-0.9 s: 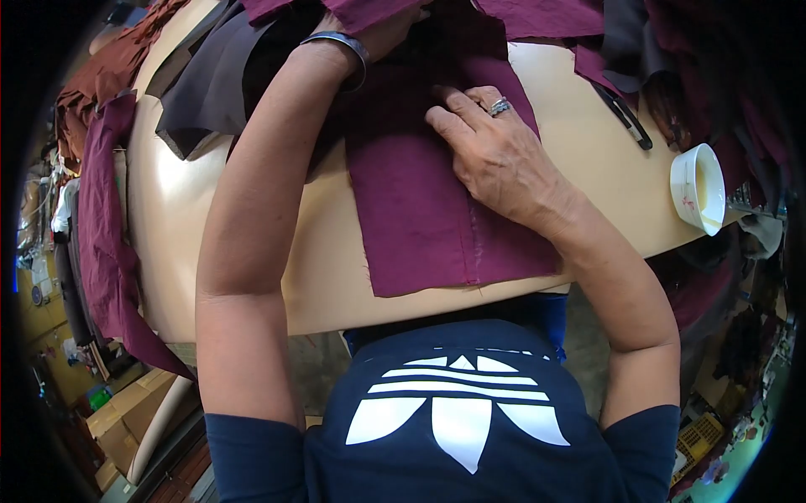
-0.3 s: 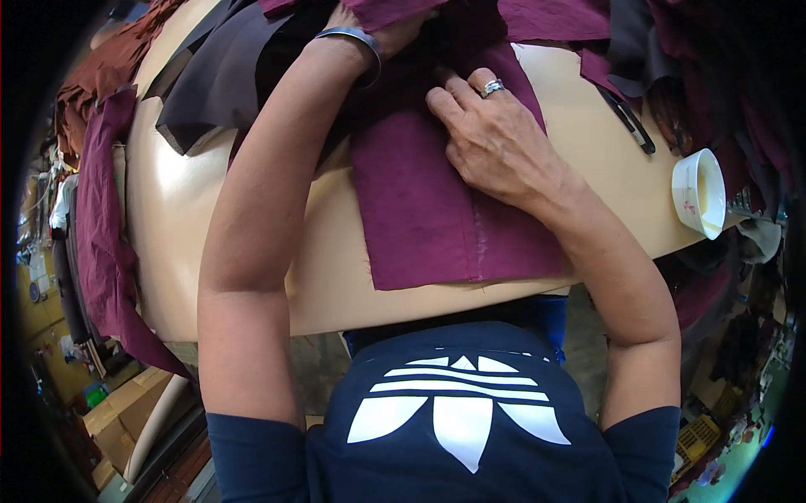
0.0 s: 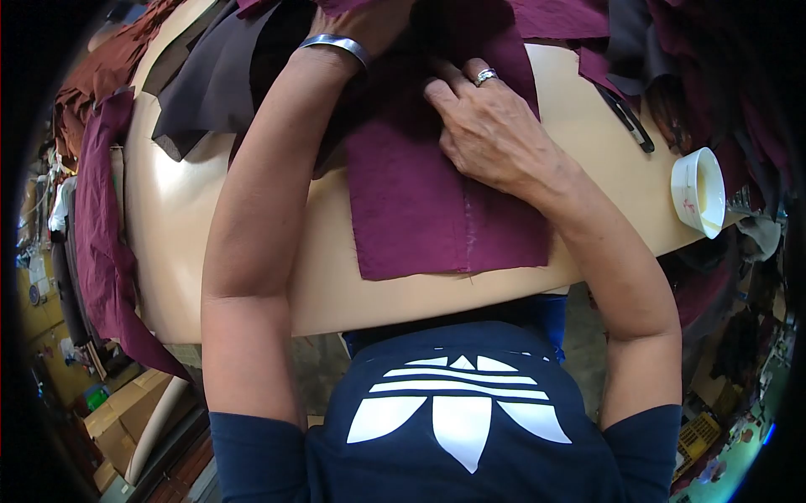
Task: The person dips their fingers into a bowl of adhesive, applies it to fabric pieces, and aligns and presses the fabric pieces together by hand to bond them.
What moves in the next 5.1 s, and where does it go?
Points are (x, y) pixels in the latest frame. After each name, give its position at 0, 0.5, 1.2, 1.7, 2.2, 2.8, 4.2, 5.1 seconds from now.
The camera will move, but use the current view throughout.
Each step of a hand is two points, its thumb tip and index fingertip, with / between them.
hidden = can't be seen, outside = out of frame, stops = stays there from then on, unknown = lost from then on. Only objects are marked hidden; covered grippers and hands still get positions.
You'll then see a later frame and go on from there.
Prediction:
left hand: outside (428, 9)/outside (432, 36)/outside (438, 45)/outside (440, 46)/outside (441, 53)/(420, 8) (404, 62)/(422, 44) (449, 72)/(423, 33)
right hand: (448, 116)/(445, 99) (444, 114)/(440, 81) (442, 109)/(440, 85) (485, 258)/(469, 216) (471, 251)/(455, 221) (472, 252)/(468, 237) (438, 110)/(438, 92) (659, 240)/(682, 209)

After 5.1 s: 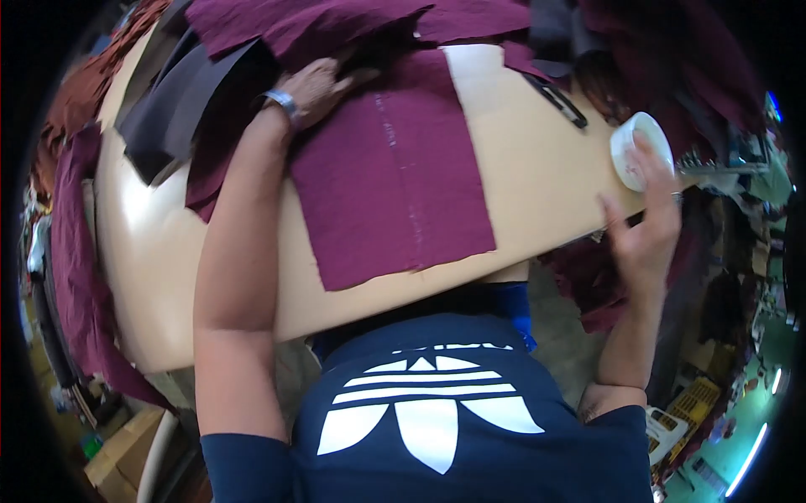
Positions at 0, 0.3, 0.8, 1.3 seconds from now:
right hand: (599, 202)/(615, 167) (633, 199)/(648, 158) (643, 193)/(665, 169) (644, 188)/(662, 160)

